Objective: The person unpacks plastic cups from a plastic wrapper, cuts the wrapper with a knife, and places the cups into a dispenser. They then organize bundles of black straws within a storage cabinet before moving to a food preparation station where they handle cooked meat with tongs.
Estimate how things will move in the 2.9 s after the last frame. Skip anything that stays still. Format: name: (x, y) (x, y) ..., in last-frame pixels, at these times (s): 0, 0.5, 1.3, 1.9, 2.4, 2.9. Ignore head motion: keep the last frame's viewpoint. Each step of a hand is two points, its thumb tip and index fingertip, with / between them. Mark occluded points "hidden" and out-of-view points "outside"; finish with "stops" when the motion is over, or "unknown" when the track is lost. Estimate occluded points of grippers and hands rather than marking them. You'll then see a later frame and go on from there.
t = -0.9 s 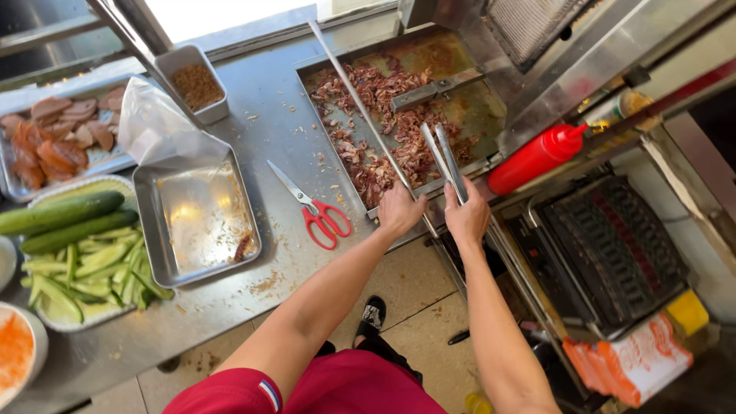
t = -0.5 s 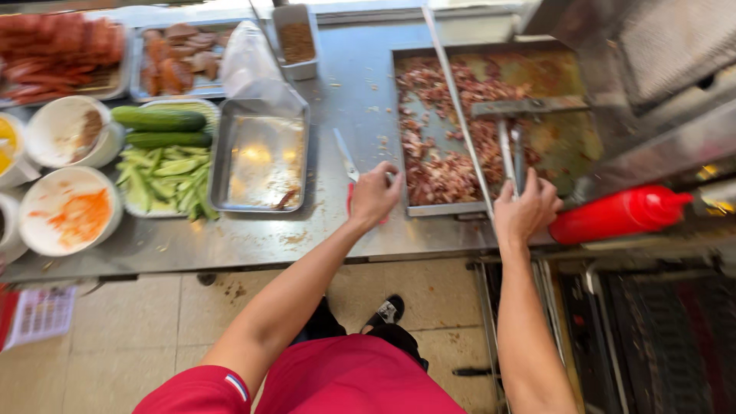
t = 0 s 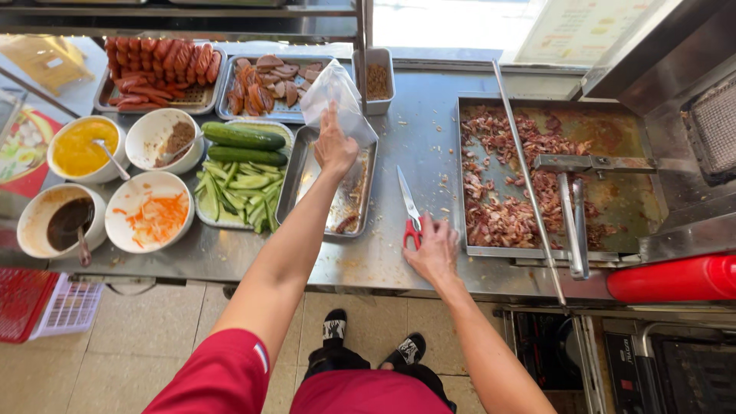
red-handled scissors: (413, 215) (387, 198) outside outside stops
clear plastic bag: (338, 101) (338, 111) (277, 113) (315, 128) (172, 30) hidden
left hand: (349, 139)/(332, 99) (328, 120)/(322, 82) (256, 81)/(263, 87) (314, 128)/(313, 139) (153, 27)/(163, 18) outside
right hand: (406, 247)/(429, 214) (393, 213)/(406, 217) (328, 8)/outside (320, 32)/(333, 36) (234, 88)/(235, 46) (369, 215)/(385, 209)

